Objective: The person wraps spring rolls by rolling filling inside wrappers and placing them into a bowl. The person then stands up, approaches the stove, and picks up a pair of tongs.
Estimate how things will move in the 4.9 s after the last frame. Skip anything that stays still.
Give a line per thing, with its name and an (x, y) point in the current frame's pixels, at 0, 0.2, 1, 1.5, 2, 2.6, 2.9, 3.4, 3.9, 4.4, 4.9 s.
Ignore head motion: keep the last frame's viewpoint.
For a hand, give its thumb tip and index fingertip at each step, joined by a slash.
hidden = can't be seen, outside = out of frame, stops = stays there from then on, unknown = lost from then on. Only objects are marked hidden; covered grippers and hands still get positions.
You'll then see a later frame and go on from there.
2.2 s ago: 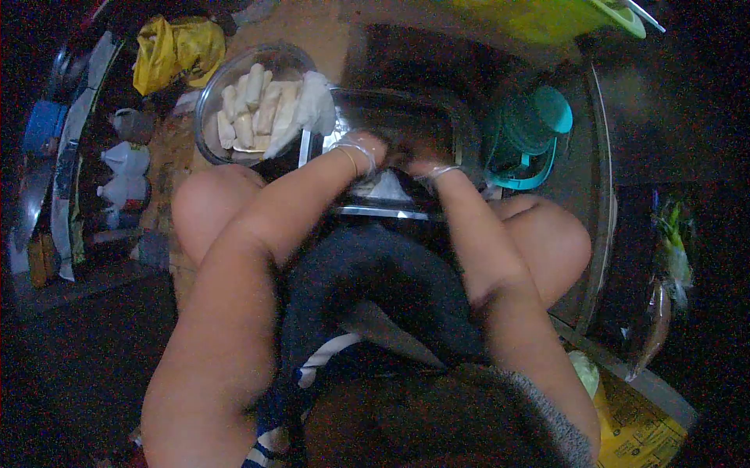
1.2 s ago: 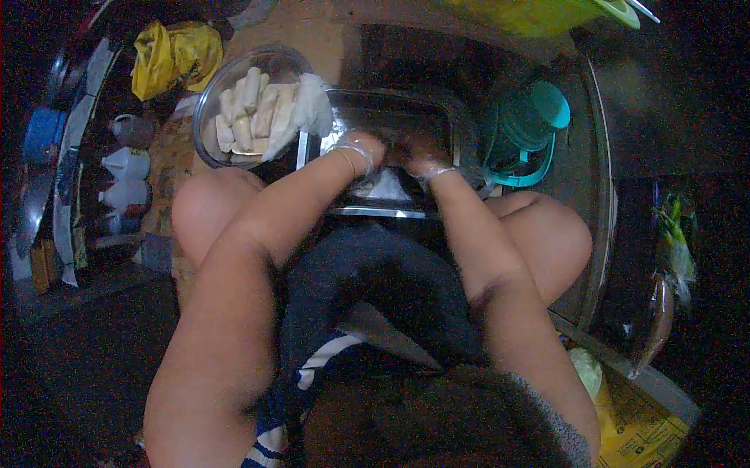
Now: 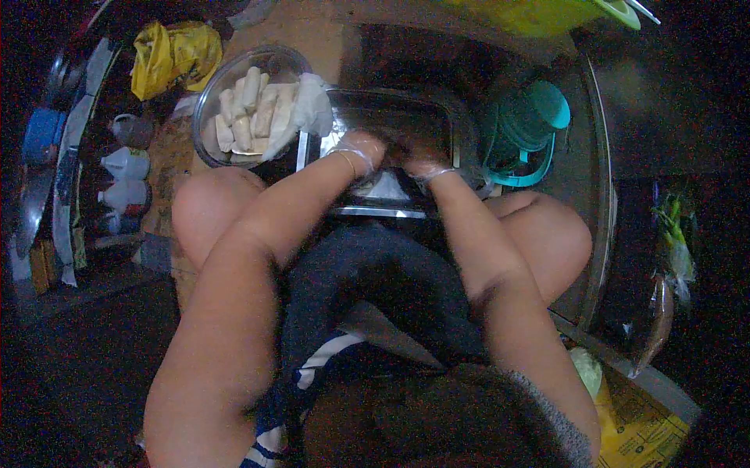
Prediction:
left hand: (378, 153)/(376, 151) (375, 154)/(372, 154) (376, 148)/(375, 146) (384, 152)/(382, 150) (389, 145)/(395, 135) (392, 144)/(400, 129) (374, 145)/(374, 139) unknown
right hand: (390, 160)/(392, 136) (390, 153)/(396, 127) (414, 129)/(419, 116) (396, 154)/(400, 135) (414, 133)/(420, 112) (408, 137)/(412, 133) (392, 141)/(393, 130) (392, 158)/(394, 148) stops

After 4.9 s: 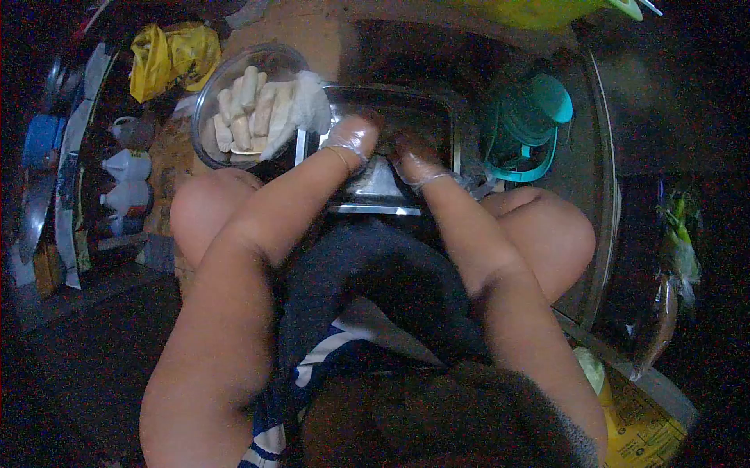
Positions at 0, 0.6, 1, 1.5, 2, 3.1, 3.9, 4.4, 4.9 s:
left hand: (368, 138)/(364, 138) (382, 141)/(384, 135) (378, 140)/(386, 129) (377, 143)/(388, 130) (380, 145)/(384, 134) (382, 150)/(383, 141) (356, 143)/(353, 145) (366, 147)/(364, 146) (366, 155)/(362, 155)

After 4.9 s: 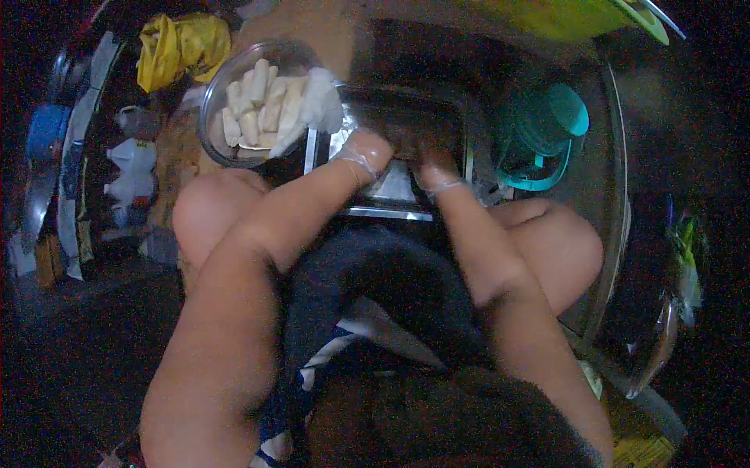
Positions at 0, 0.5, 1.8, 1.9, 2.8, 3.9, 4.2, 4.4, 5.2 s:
filled spring roll: (403, 146) (401, 150) (401, 147) (406, 148) (406, 144) (406, 148) (399, 136) (402, 135) (369, 85)
left hand: (379, 157)/(374, 157) (375, 149)/(373, 147) (372, 143)/(369, 143) (374, 147)/(370, 146) (382, 136)/(385, 127) (377, 144)/(374, 141) (378, 136)/(382, 122) (375, 128)/(377, 125) (388, 103)/(383, 95)
right hand: (413, 156)/(413, 133) (410, 150)/(413, 121) (409, 145)/(409, 128) (413, 151)/(412, 134) (414, 145)/(410, 128) (404, 143)/(406, 127) (401, 138)/(406, 124) (398, 135)/(404, 123) (423, 100)/(415, 80)

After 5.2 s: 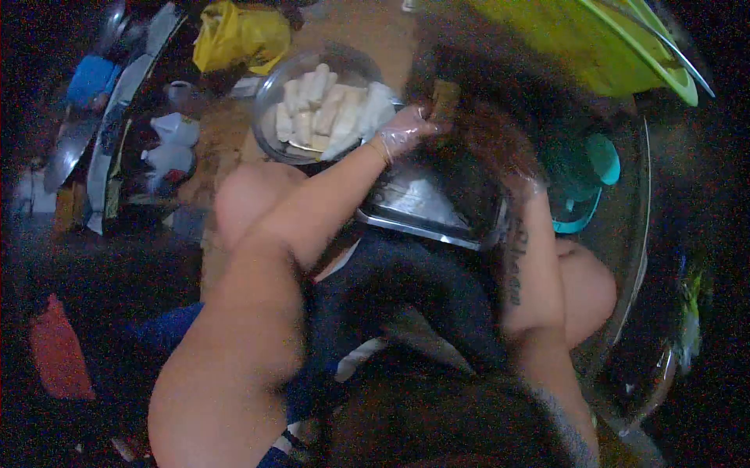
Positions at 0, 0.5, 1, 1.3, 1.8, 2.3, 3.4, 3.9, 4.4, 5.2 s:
filled spring roll: (443, 110) (355, 100) (362, 98) (358, 100) (350, 103) stops
thin white spring roll wrapper: (373, 113) (373, 113) (373, 113) (373, 113) (373, 113) (373, 113) (373, 113) (383, 114) (433, 92) (431, 117)
left hand: (442, 128)/(439, 120) (350, 88)/(342, 80) (361, 86)/(344, 76) (387, 99)/(377, 93) (347, 97)/(330, 88) (342, 103)/(333, 99) (359, 121)/(350, 90) (337, 100)/(338, 90) (402, 113)/(401, 107) (428, 108)/(420, 96)
right hand: (476, 131)/(471, 112) (494, 126)/(484, 125) (482, 133)/(474, 133) (474, 132)/(469, 138) (466, 147)/(466, 155) (471, 145)/(470, 154) (476, 139)/(484, 132) (450, 130)/(447, 134) (469, 99)/(443, 96) (472, 121)/(468, 113)

